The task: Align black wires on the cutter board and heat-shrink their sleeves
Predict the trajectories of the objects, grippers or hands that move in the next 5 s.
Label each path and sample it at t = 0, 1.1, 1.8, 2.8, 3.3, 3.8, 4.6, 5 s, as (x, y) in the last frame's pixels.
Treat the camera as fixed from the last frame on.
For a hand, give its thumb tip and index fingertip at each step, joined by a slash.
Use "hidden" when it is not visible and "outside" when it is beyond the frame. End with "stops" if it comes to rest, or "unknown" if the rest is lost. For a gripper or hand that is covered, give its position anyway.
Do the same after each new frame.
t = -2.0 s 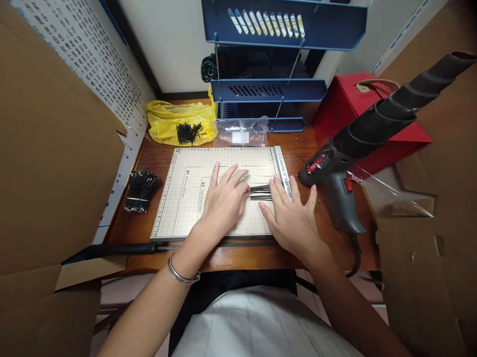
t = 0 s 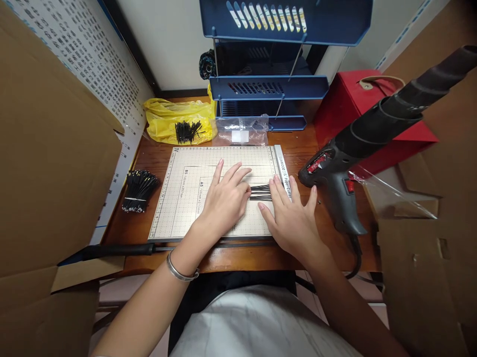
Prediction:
small bunch of black sleeved wires: (262, 192) (265, 192) (265, 193) (267, 192) (270, 191) (271, 192) (277, 192) (276, 192)
left hand: (249, 190)/(249, 195) (273, 214)/(265, 186) (276, 223)/(263, 186) (260, 198)/(262, 185) (264, 211)/(264, 185) (264, 210)/(263, 185) (278, 214)/(273, 188) (278, 214)/(273, 188)
right hand: (262, 203)/(269, 180) (264, 203)/(269, 181) (265, 203)/(270, 181) (267, 202)/(270, 180) (277, 203)/(275, 176) (284, 203)/(277, 186) (285, 202)/(277, 188) (279, 188)/(281, 167)

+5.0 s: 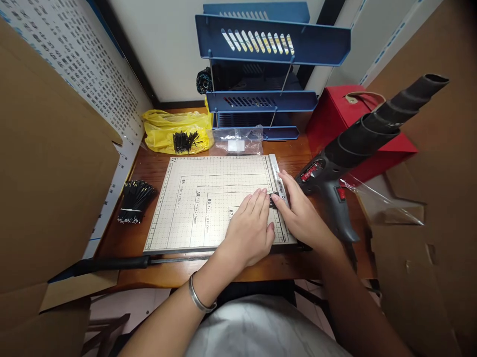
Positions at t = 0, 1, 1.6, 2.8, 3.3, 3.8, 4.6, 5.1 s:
right hand: (274, 196)/(276, 176) (276, 188)/(278, 171) (278, 201)/(281, 175) (276, 209)/(279, 180) (278, 200)/(280, 178) (275, 189)/(276, 173) (276, 194)/(278, 176) (337, 184)/(338, 176)

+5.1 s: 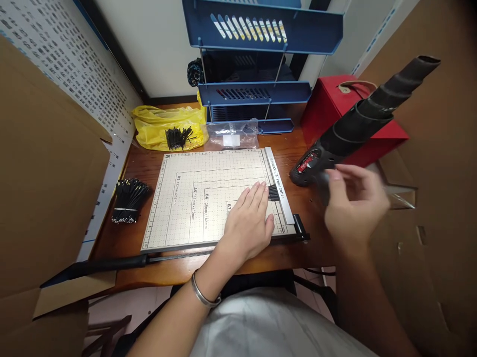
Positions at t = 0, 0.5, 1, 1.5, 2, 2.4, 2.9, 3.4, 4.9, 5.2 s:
small bunch of black sleeved wires: (271, 192) (273, 192) (268, 193) (266, 193) (261, 194) (261, 194) (257, 195) stops
left hand: (273, 214)/(267, 189) (269, 198)/(271, 178) (268, 182)/(273, 186) (263, 178)/(268, 179) (234, 196)/(236, 197) (235, 198)/(235, 187) (244, 210)/(239, 188) (255, 207)/(247, 187) stops
right hand: (334, 171)/(334, 164) (351, 174)/(350, 171) (281, 203)/(288, 188) (305, 193)/(311, 183) (349, 179)/(364, 171) (273, 203)/(274, 180) (259, 204)/(263, 183) stops

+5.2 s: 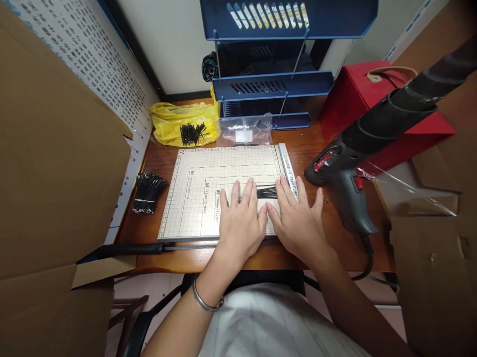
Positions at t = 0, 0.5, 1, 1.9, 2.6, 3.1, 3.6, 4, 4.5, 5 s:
black heat gun: (370, 133) (370, 133) (370, 133) (371, 134) (372, 145) (410, 130) (465, 109) (462, 115) (471, 112) (468, 107)
left hand: (266, 205)/(256, 183) (264, 205)/(256, 181) (259, 212)/(248, 187) (260, 207)/(247, 184) (259, 201)/(247, 180) (258, 202)/(245, 180) (257, 203)/(242, 181) (242, 197)/(243, 196) (238, 188)/(237, 207) (243, 195)/(241, 208)
right hand: (271, 202)/(276, 181) (273, 201)/(283, 175) (340, 192)/(358, 176) (387, 159)/(329, 136) (406, 141)/(351, 124) unknown

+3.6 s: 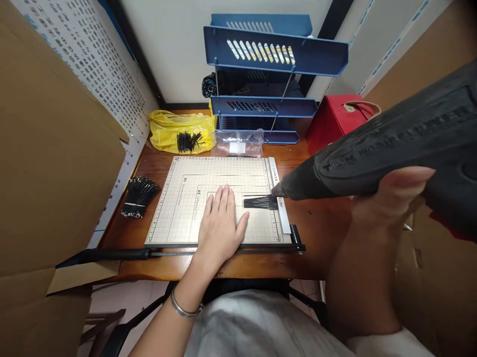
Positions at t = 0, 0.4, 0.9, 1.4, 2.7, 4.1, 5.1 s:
small bunch of black sleeved wires: (261, 202) (261, 202) (261, 202) (261, 202) (261, 202) (263, 201) (243, 199)
black heat gun: (399, 147) (397, 150) (400, 149) (398, 146) (389, 143) (410, 151) (382, 149)
left hand: (246, 212)/(232, 190) (232, 206)/(232, 205) (228, 197)/(225, 216) (232, 204)/(230, 216) (231, 204)/(230, 216) (267, 220)/(259, 192) (231, 212)/(229, 189)
right hand: (357, 169)/(395, 128) (383, 167)/(391, 129) (375, 171)/(395, 124) (413, 168)/(391, 118) (358, 165)/(358, 133) (408, 169)/(406, 126) (370, 171)/(376, 128)

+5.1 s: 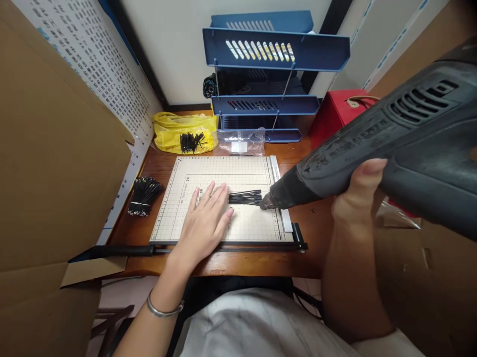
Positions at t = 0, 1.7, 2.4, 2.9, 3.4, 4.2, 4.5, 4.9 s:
black heat gun: (384, 144) hidden hidden (371, 145) (372, 146) (394, 153) (390, 150) (381, 145)
left hand: (232, 210)/(230, 187) (225, 211)/(220, 192) (226, 211)/(220, 192) (225, 211)/(219, 192) (228, 213)/(226, 196) (242, 198)/(243, 200) (239, 188)/(242, 192) (241, 187)/(240, 188)

